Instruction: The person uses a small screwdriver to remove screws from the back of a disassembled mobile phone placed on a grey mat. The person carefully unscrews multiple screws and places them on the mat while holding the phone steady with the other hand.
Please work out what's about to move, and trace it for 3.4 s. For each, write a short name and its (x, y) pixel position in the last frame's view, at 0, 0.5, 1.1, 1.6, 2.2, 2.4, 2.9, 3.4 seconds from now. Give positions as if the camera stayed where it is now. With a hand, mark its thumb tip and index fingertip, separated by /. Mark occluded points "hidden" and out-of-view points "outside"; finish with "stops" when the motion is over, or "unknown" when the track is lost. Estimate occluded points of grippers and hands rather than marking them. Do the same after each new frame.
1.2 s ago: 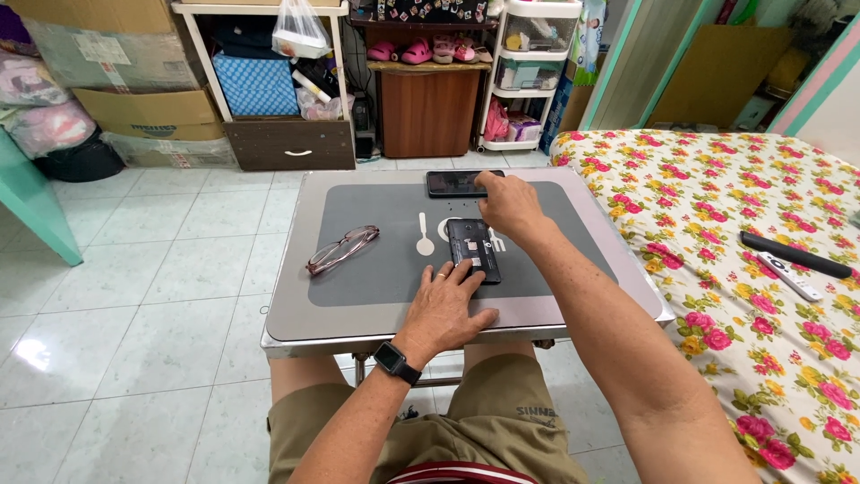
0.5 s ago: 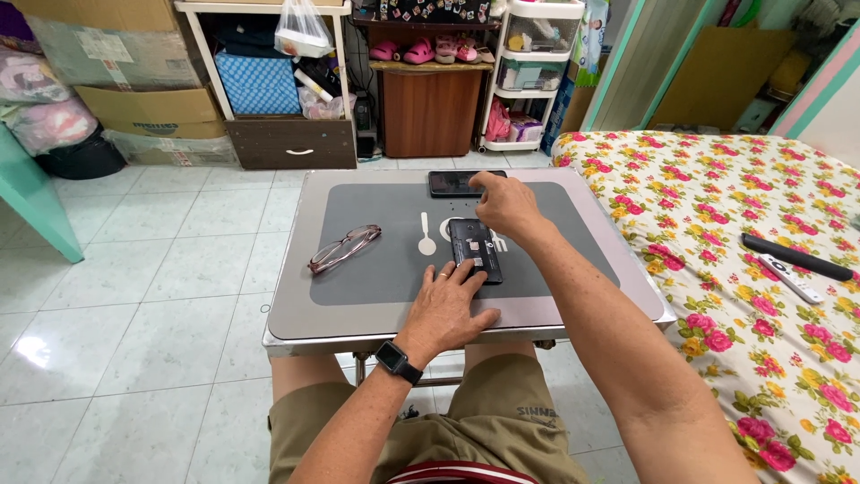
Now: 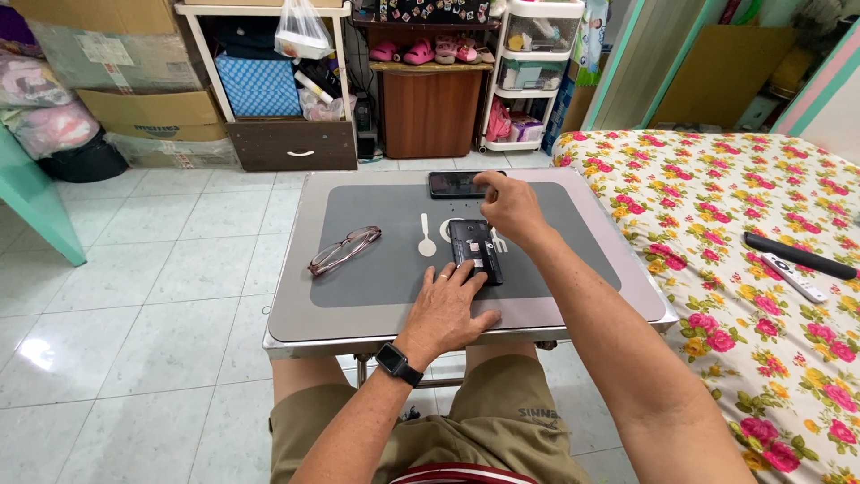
small brass-colored screwdriver: (493, 226) (493, 230) (493, 220) (493, 230) (498, 213) (498, 212) (500, 211) (508, 214)
left hand: (496, 312)/(485, 277) (497, 312)/(485, 278) (494, 314)/(482, 278) (496, 314)/(484, 278) (488, 325)/(486, 280) (474, 302)/(475, 280) (475, 292)/(480, 264) (475, 287)/(476, 265)
right hand: (490, 205)/(475, 183) (490, 206)/(479, 185) (491, 198)/(490, 187) (496, 204)/(477, 187) (502, 205)/(486, 190) (486, 204)/(488, 198) (504, 209)/(484, 199) (499, 207)/(495, 197)

